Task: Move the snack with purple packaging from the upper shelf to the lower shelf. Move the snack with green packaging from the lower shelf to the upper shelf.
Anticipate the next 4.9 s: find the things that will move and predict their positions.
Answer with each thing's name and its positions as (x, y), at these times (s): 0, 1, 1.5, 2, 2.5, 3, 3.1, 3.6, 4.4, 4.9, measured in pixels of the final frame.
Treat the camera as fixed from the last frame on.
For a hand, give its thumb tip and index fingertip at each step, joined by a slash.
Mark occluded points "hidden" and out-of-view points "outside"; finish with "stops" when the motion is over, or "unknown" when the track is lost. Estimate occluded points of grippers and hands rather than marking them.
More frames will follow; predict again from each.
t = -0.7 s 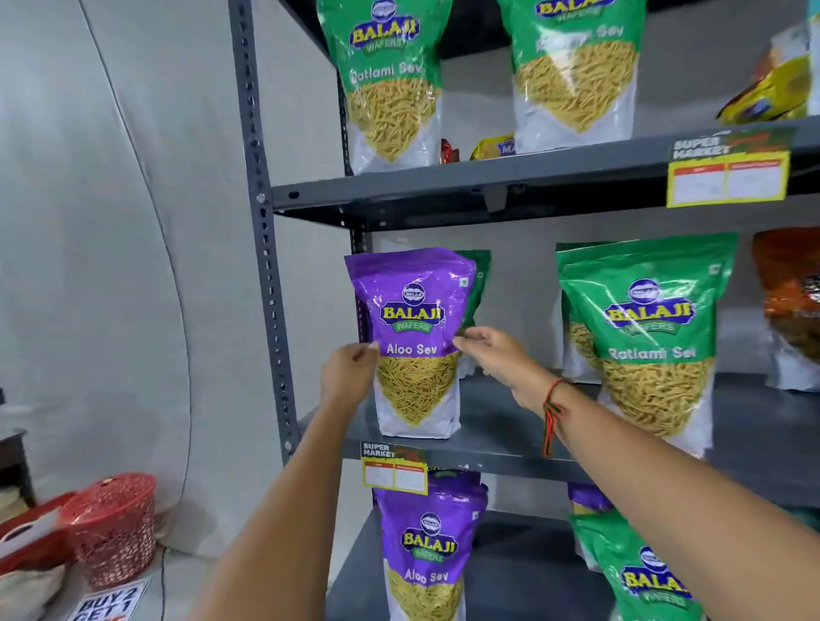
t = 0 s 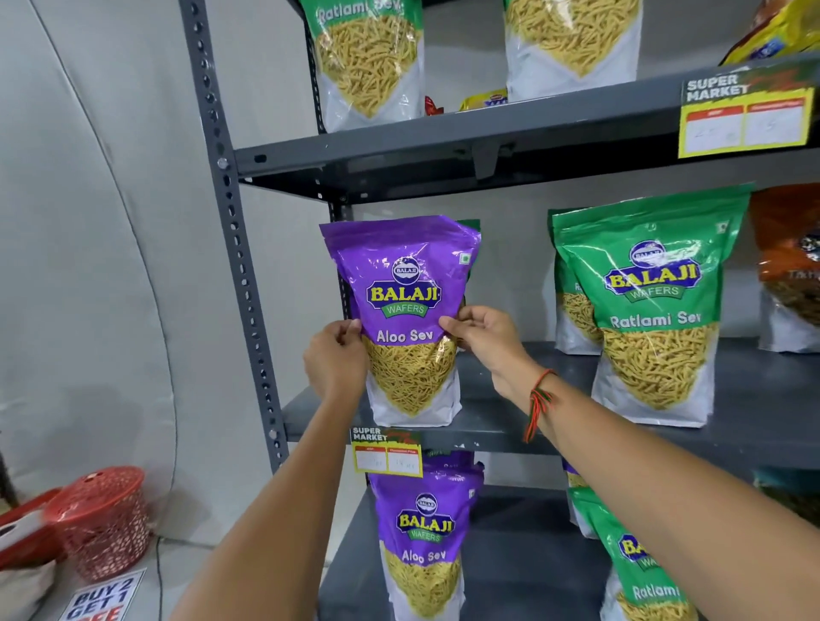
purple Balaji Aloo Sev pouch: (406, 320) (524, 573) (529, 568) (530, 561) stops
green Balaji Ratlami Sev pouch: (637, 570) (637, 570) (637, 570) (637, 570) (637, 570) (650, 561) (650, 560) outside (525, 344) (456, 319)
left hand: (350, 317)/(354, 325) (473, 574)/(479, 588) (480, 557)/(486, 559) (500, 586)/(509, 609) (634, 619)/outside (618, 564)/(612, 574) (619, 561)/(614, 568) (688, 613)/(682, 619) (467, 327)/(474, 340) (407, 305)/(417, 312)
right hand: (439, 321)/(447, 326) (580, 586)/(583, 580) (561, 568)/(568, 568) (586, 579)/(588, 568) outside (705, 573)/(695, 564) (709, 572)/(701, 568) outside (607, 349)/(601, 349) (513, 319)/(507, 322)

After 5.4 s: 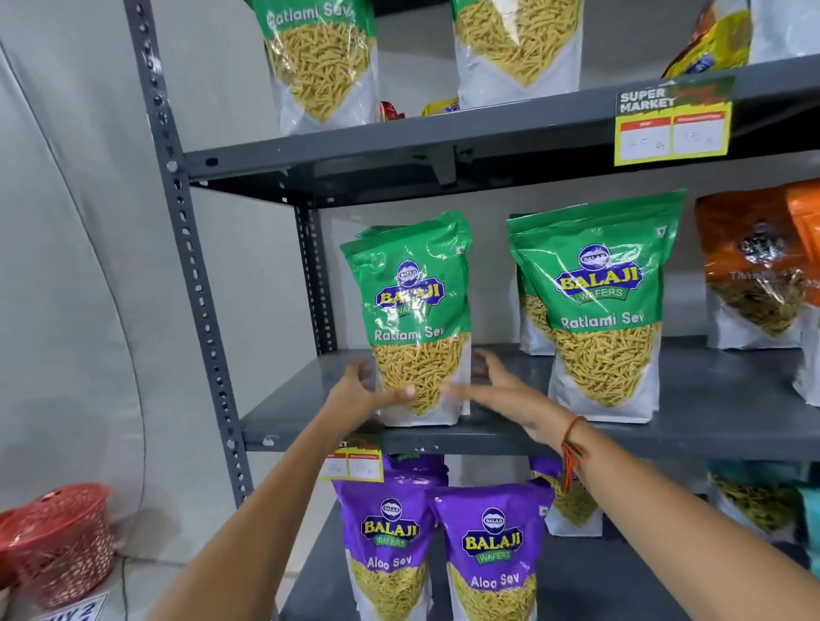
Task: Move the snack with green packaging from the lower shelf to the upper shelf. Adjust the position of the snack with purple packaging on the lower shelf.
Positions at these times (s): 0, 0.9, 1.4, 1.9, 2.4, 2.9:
purple Balaji Aloo Sev pouch: (493, 560) (493, 560) (493, 560) (493, 560) (504, 556) (615, 557)
green Balaji Ratlami Sev pouch: (414, 321) (386, 319) stops
left hand: (420, 392)/(373, 369) (392, 408)/(358, 377) (426, 497)/(408, 495) outside outside/(475, 616) outside/(583, 605)
right hand: (442, 384)/(468, 352) (405, 398)/(429, 360) (525, 485)/(528, 479) outside/(546, 603) outside/(537, 602) outside/(644, 610)

